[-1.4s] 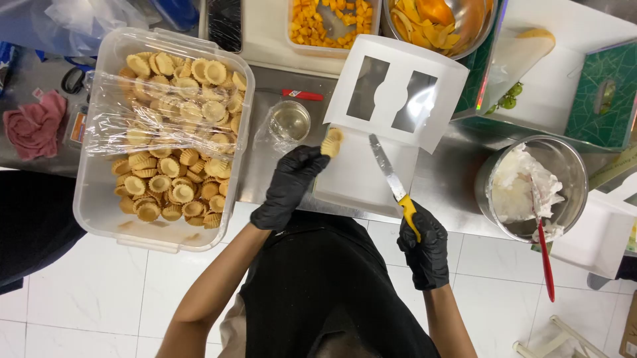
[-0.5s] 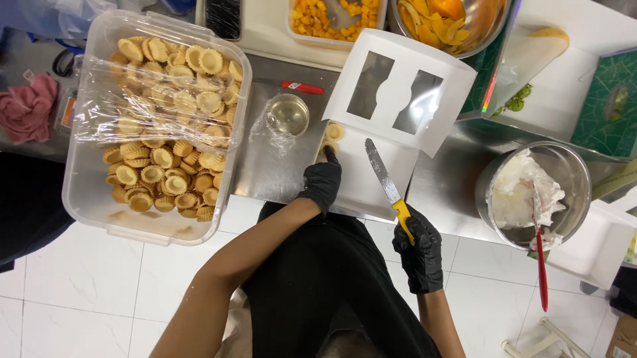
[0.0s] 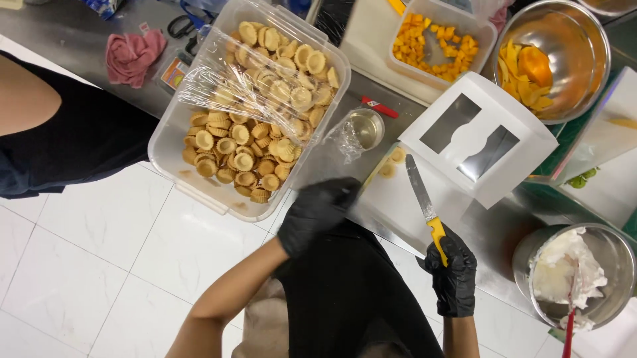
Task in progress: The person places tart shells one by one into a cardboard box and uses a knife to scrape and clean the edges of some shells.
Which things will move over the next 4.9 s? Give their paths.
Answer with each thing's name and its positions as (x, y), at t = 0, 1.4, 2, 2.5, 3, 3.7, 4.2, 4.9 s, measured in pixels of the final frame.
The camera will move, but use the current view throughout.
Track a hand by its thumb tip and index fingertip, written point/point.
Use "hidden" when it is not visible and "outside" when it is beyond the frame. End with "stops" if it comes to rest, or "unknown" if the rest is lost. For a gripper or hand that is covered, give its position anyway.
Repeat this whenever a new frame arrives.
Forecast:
yellow-handled knife: (427, 209) (395, 180) (396, 176) (398, 181) (441, 162) (427, 180) (397, 174) (375, 147)
tart shell: hidden (351, 136) (355, 133) (352, 125) (384, 192) (372, 177) stops
left hand: (356, 189)/(354, 179) (346, 144)/(347, 143) (344, 141)/(345, 140) (343, 137)/(343, 135) (371, 205)/(380, 196) (361, 192)/(366, 172) (304, 177)/(305, 170) (240, 146)/(240, 144)
right hand: (444, 240)/(437, 224) (406, 210)/(411, 183) (404, 214)/(412, 187) (414, 217)/(413, 195) (464, 196)/(448, 180) (454, 212)/(438, 197) (422, 202)/(415, 189) (384, 159)/(383, 150)

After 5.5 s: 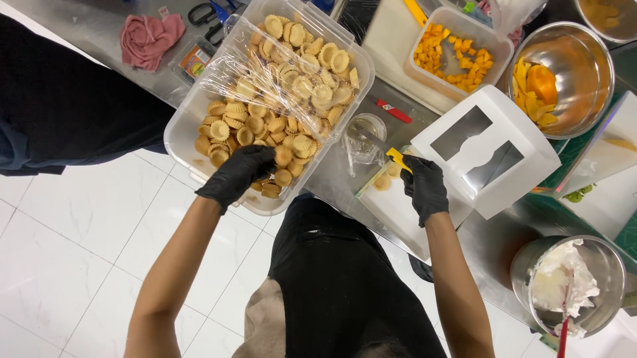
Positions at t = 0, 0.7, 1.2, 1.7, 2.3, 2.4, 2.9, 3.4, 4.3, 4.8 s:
yellow-handled knife: (387, 150) (390, 156) (387, 159) (382, 156) (394, 187) (384, 182) (387, 178) (376, 171) (413, 155) (410, 154)
tart shell: hidden (307, 148) (328, 163) (329, 173) (350, 144) (354, 142) (353, 142) (355, 139) (386, 195) (370, 193)
left hand: (268, 148)/(275, 152) (294, 146)/(295, 148) (313, 168)/(318, 165) (317, 175)/(321, 176) (342, 151)/(344, 148) (343, 150)/(345, 147) (341, 148)/(344, 149) (348, 146)/(351, 147) (380, 206)/(379, 200) (364, 204)/(361, 200)
right hand: (407, 158)/(403, 162) (410, 167)/(406, 169) (401, 173)/(398, 169) (403, 166)/(400, 172) (409, 218)/(409, 195) (397, 219)/(400, 196) (393, 213)/(401, 190) (384, 214)/(388, 198) (439, 174)/(427, 167) (439, 175)/(426, 166)

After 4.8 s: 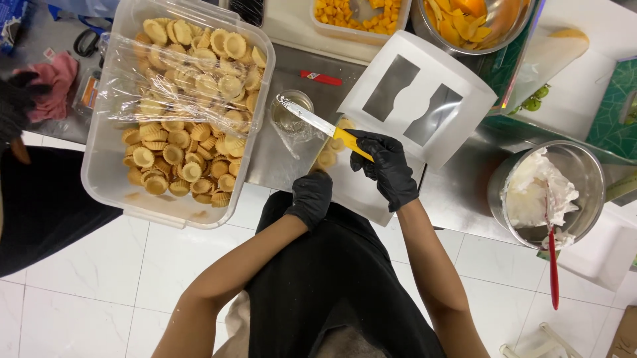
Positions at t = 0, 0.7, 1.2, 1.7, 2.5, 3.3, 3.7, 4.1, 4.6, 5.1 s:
yellow-handled knife: (327, 128) (323, 130) (322, 133) (326, 137) (334, 146) (321, 169) (319, 181) (335, 180) (425, 170) (431, 181)
tart shell: (320, 173) (314, 181) (312, 174) (315, 173) (302, 172) stops
tart shell: hidden hidden hidden hidden (192, 167) (232, 153) (250, 144) (270, 148) (353, 158) (355, 137)
left hand: (321, 185)/(317, 182) (311, 197)/(311, 180) (311, 185)/(307, 178) (313, 191)/(311, 177) (193, 164)/(191, 166) (217, 164)/(224, 155) (238, 157)/(242, 149) (255, 161)/(259, 151) (352, 171)/(352, 161) (346, 153)/(351, 143)
right hand: (362, 141)/(349, 135) (358, 140)/(345, 136) (357, 142)/(345, 139) (364, 145)/(353, 143) (363, 155)/(353, 153) (349, 192)/(338, 169) (351, 216)/(344, 209) (370, 196)/(360, 185) (448, 197)/(430, 185) (454, 208)/(432, 192)

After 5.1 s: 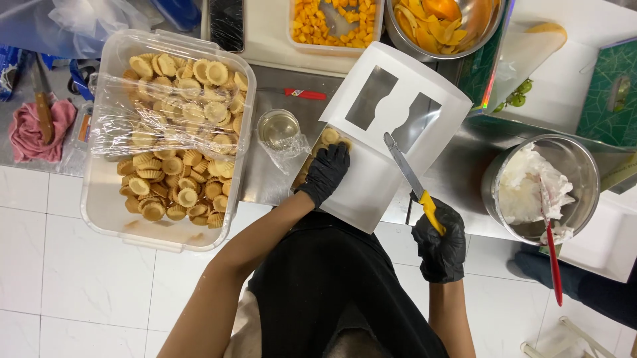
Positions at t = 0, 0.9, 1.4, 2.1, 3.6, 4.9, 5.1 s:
yellow-handled knife: (416, 185) (351, 171) (285, 139) (315, 153) (335, 130) (319, 144) (321, 143)
tart shell: hidden hidden (179, 172) (270, 163) (335, 165) (334, 161) (334, 161)
left hand: (337, 161)/(341, 151) (180, 171)/(161, 159) (188, 174)/(185, 176) (266, 174)/(268, 169) (331, 180)/(334, 168) (188, 162)/(176, 160) (193, 157)/(186, 158)
right hand: (440, 210)/(419, 196) (383, 191)/(374, 181) (293, 144)/(295, 142) (341, 170)/(335, 161) (375, 145)/(362, 138) (353, 155)/(342, 150) (352, 154)/(343, 149)

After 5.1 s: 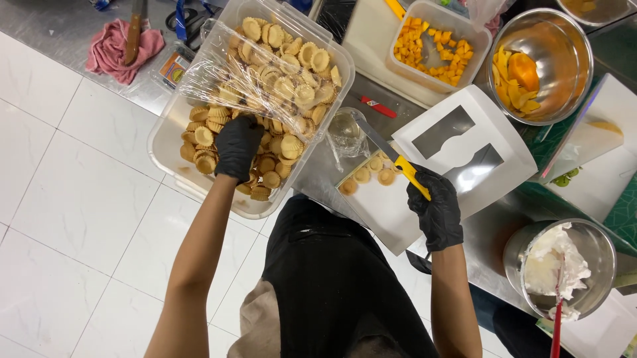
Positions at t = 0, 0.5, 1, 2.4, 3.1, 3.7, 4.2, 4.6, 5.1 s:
yellow-handled knife: (393, 156) (361, 177) (344, 177) (462, 203) (433, 193) (358, 144) (360, 140) (360, 138) (376, 152)
tart shell: hidden (273, 127) (296, 135) (366, 187) (373, 188) (369, 185) stops
left hand: (263, 128)/(255, 126) (267, 141)/(264, 134) (283, 149)/(285, 144) (360, 195)/(360, 192) (378, 209)/(376, 191) (290, 127)/(289, 111) (304, 116)/(302, 101) (285, 148)/(284, 141) (266, 165)/(268, 170)
right hand: (422, 175)/(411, 168) (394, 195)/(387, 185) (364, 218)/(363, 190) (484, 230)/(458, 214) (459, 218)/(449, 209) (362, 157)/(363, 146) (366, 156)/(369, 143) (371, 147)/(371, 142) (401, 164)/(396, 164)

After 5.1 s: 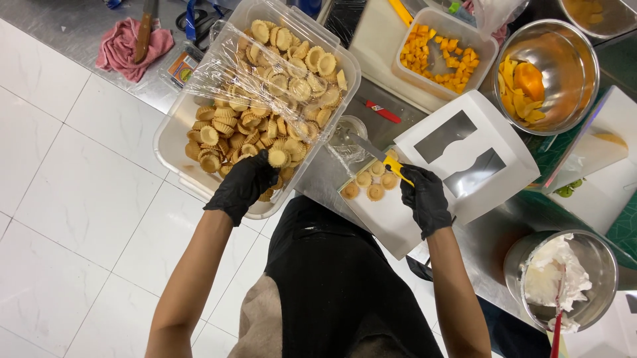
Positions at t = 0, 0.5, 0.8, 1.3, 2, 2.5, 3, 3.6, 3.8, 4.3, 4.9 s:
yellow-handled knife: (382, 158) (380, 175) (385, 181) (373, 183) (385, 175) (434, 180) (433, 177) (420, 179) (419, 179) (408, 178) (405, 177)
tart shell: (279, 157) (286, 163) (335, 163) (340, 141) (376, 180) (363, 199) (366, 199) (364, 198) stops
left hand: (273, 166)/(274, 172) (270, 159)/(277, 159) (329, 169)/(329, 156) (332, 153)/(329, 136) (355, 187)/(359, 171) (365, 213)/(366, 210) (364, 196)/(365, 181) (357, 186)/(360, 181) (356, 185)/(359, 180) (285, 132)/(281, 112) (330, 92)/(318, 76)
right hand: (407, 170)/(402, 170) (404, 196)/(392, 188) (405, 208)/(395, 190) (385, 225)/(390, 204) (406, 199)/(398, 191) (458, 209)/(436, 193) (459, 206)/(436, 191) (446, 206)/(427, 194) (445, 207)/(429, 194) (433, 203)/(414, 192) (430, 201)/(411, 191)

